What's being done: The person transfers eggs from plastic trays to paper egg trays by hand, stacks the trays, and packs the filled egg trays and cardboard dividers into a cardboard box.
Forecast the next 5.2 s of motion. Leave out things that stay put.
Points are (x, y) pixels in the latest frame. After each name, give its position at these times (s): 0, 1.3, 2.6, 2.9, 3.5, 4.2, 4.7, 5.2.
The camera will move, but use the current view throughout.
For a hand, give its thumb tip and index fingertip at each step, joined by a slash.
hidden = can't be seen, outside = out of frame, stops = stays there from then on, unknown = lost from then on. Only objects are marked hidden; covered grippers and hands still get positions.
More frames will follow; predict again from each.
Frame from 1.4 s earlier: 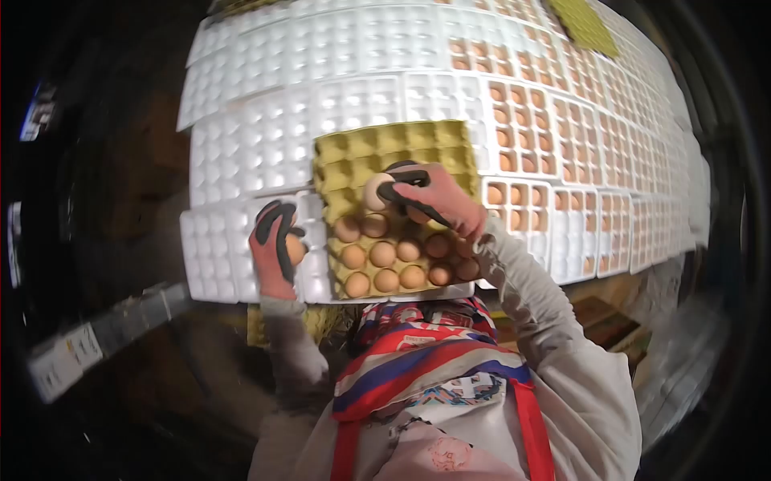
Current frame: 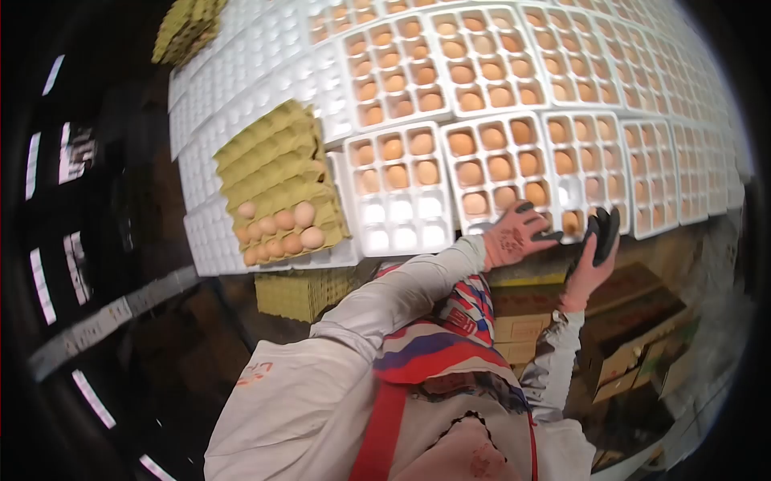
handful of brown eggs: (275, 219) (214, 234) hidden hidden hidden hidden hidden hidden
handful of brown eggs: (304, 237) (272, 237) hidden hidden hidden hidden hidden hidden
handful of brown eggs: hidden hidden (222, 255) (228, 258) (216, 262) (267, 215) (287, 155) (306, 107)
handful of brown eggs: hidden hidden (228, 228) (239, 234) (246, 231) (573, 182) hidden hidden
left hand: (528, 244)/(552, 233) (232, 246)/(221, 214) (287, 218)/(262, 194) (239, 242)/(227, 229) (230, 267)/(225, 242) (276, 245)/(274, 203) (330, 110)/(339, 100) (220, 131)/(203, 124)
right hand: (590, 232)/(609, 214) (278, 252)/(278, 234) (367, 193)/(370, 163) (243, 218)/(230, 204) (259, 225)/(263, 209) (559, 184)/(577, 170) (551, 213)/(562, 194) (359, 170)/(369, 136)

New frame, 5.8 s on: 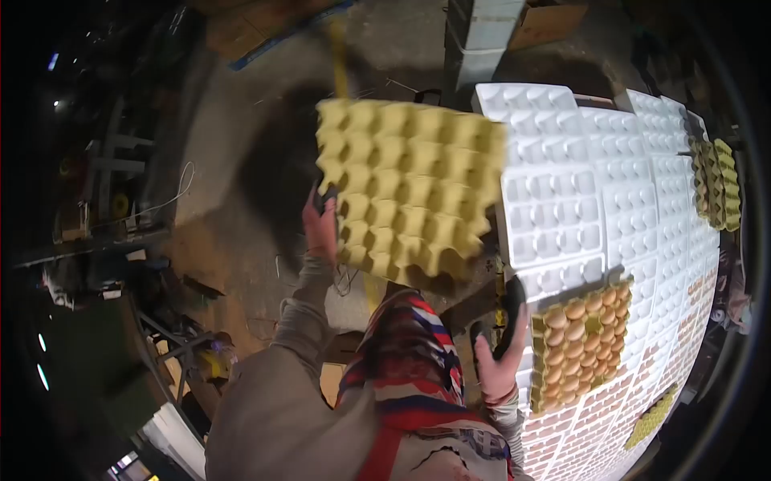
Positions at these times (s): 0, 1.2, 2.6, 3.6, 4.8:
yellow paper egg tray: (407, 190) (386, 163) stops
yellow paper egg tray: (582, 345) (592, 337) (561, 328) stops
handful of brown eggs: hidden (630, 293) (650, 306) hidden hidden
handful of brown eggs: hidden (634, 328) (673, 346) (649, 380) (649, 380)
left hand: (339, 195)/(330, 177) (627, 285)/(652, 278) (641, 308)/(651, 311) (613, 352)/(630, 347) (607, 351)/(615, 345)
right hand: (481, 338)/(520, 302) (622, 331)/(638, 316) (672, 351)/(667, 336) (610, 380)/(631, 370) (633, 381)/(631, 372)

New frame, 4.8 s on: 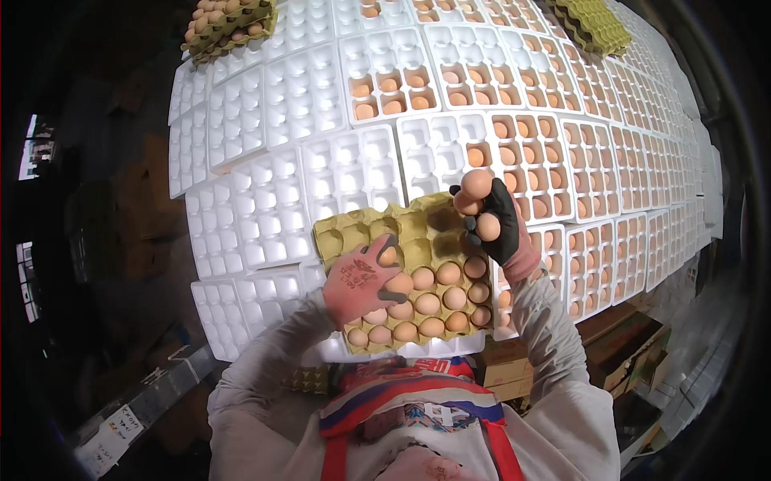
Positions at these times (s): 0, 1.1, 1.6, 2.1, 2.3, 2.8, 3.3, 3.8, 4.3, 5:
yellow paper egg tray: (407, 274) (407, 274) (418, 264) (293, 255) (290, 252) stops
handful of brown eggs: (477, 202) (443, 128) hidden hidden hidden hidden hidden hidden hidden hidden
handful of brown eggs: (394, 272) (479, 176) hidden hidden hidden hidden hidden hidden hidden hidden
handful of brown eggs: hidden hidden hidden hidden hidden (367, 240) (300, 253) (424, 243) (418, 181) (424, 197)
handful of brown eggs: hidden hidden hidden hidden hidden (299, 244) (259, 266) (279, 260) (354, 280) (442, 255)
left hand: (395, 293)/(398, 264) (477, 175)/(488, 152) (357, 294)/(325, 284) (231, 287)/(212, 277) (238, 276)/(225, 265) (300, 260)/(289, 224) (239, 260)/(245, 249) (279, 283)/(275, 252) (358, 307)/(357, 276) (473, 272)/(490, 258)
right hand: (471, 198)/(462, 192) (514, 214)/(521, 190) (492, 253)/(492, 255) (366, 221)/(378, 218) (330, 230)/(336, 216) (344, 258)/(341, 227) (305, 260)/(299, 236) (423, 237)/(410, 222) (411, 188)/(414, 163) (512, 275)/(526, 251)

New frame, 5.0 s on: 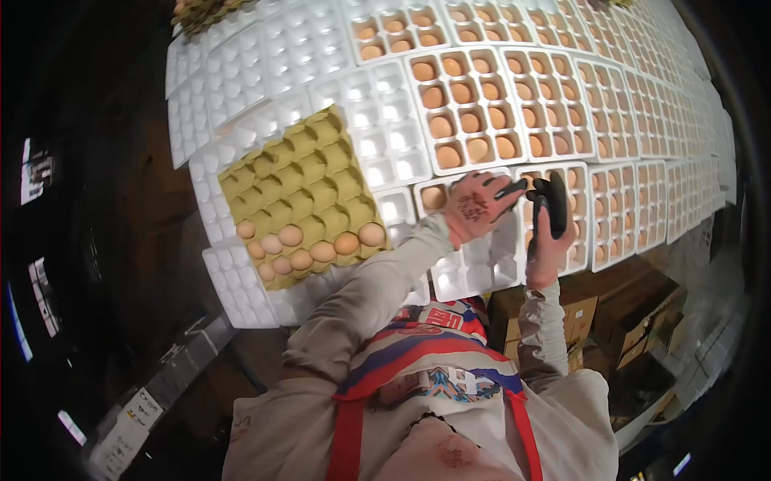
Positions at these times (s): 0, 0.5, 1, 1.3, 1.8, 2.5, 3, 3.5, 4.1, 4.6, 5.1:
yellow paper egg tray: (301, 198) (301, 198) (278, 220) (303, 194) stops
handful of brown eggs: hidden hidden hidden hidden (267, 223) (388, 263) (470, 288) (498, 252) hidden hidden hidden
handful of brown eggs: hidden hidden hidden hidden hidden (279, 257) (364, 305) (451, 246) hidden hidden hidden
handful of brown eggs: hidden hidden hidden hidden hidden hidden hidden (308, 275) (295, 271) (260, 301) (296, 287)
brown egg: hidden hidden hidden hidden (248, 232) (248, 232) (248, 232) (248, 232) (248, 232) (241, 230) (462, 278)
left hand: (498, 207)/(516, 192) (350, 252)/(348, 227) (228, 267)/(240, 262) (261, 231)/(238, 228) (278, 246)/(263, 247) (290, 272)/(274, 246) (365, 330)/(367, 295) (444, 263)/(458, 243) (308, 281)/(293, 257) (253, 287)/(254, 280) (313, 300)/(297, 274)
right hand: (541, 207)/(554, 183) (371, 253)/(353, 230) (274, 232)/(270, 218) (303, 226)/(288, 210) (266, 234)/(254, 201) (303, 226)/(302, 206) (481, 293)/(473, 274) (503, 244)/(512, 217) (329, 263)/(313, 250) (244, 241)/(240, 232) (454, 297)/(468, 274)

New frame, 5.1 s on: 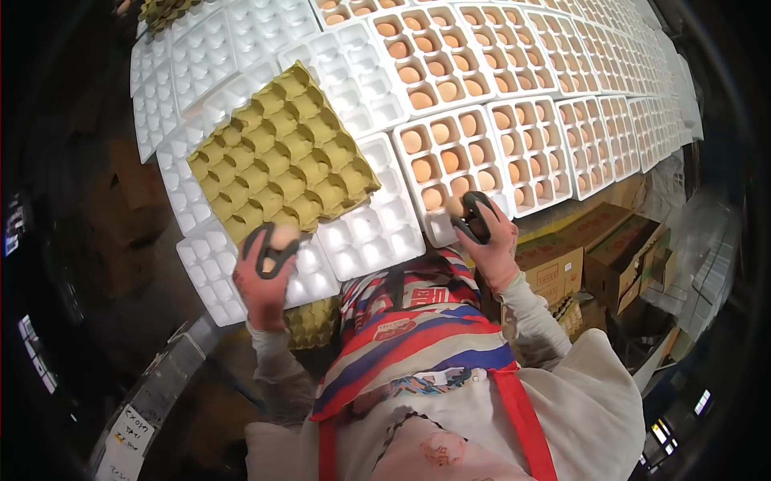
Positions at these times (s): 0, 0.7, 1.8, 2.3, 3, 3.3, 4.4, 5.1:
yellow paper egg tray: (282, 156) (282, 156) (318, 306) (321, 311) hidden hidden hidden hidden
flat cardboard sheets: hidden hidden hidden hidden (661, 260) (661, 260) (643, 271) (596, 338)
left hand: (302, 257)/(281, 229) (408, 236)/(414, 218) (282, 331)/(273, 329) (283, 320)/(274, 320) (615, 249)/(613, 241) (663, 242)/(660, 242) (657, 246)/(658, 242) (615, 325)/(616, 321)
right hand: (454, 227)/(463, 198) (491, 191)/(491, 166) (350, 324)/(356, 322) (354, 299)/(362, 290) (585, 315)/(581, 313) (639, 294)/(638, 290) (625, 282)/(622, 283) (575, 340)/(567, 341)

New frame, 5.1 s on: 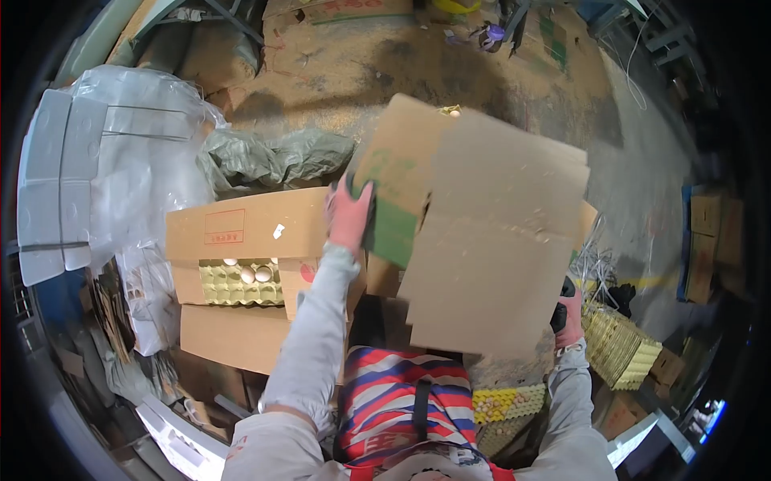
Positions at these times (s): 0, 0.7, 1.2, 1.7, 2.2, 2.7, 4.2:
flat cardboard sheets: (476, 222) (445, 169) (357, 164) (357, 164) (357, 164) (357, 164) hidden
partly filled yellow egg tray: (241, 284) (241, 284) (241, 284) (242, 255) (244, 256) (289, 256) (281, 256)
filled yellow egg tray: hidden hidden hidden (290, 276) (290, 276) hidden (320, 252)
left hand: (371, 183)/(349, 170) (384, 127)/(383, 126) (234, 297)/(234, 291) (244, 295)/(258, 291) (247, 298)/(264, 294) (262, 306)/(274, 289) (270, 337)/(282, 311)
right hand: (546, 291)/(546, 273) (488, 222)/(490, 215) (298, 282)/(287, 267) (286, 257)/(295, 240) (237, 215)/(241, 195) (279, 197)/(289, 185) (223, 208)/(224, 186)

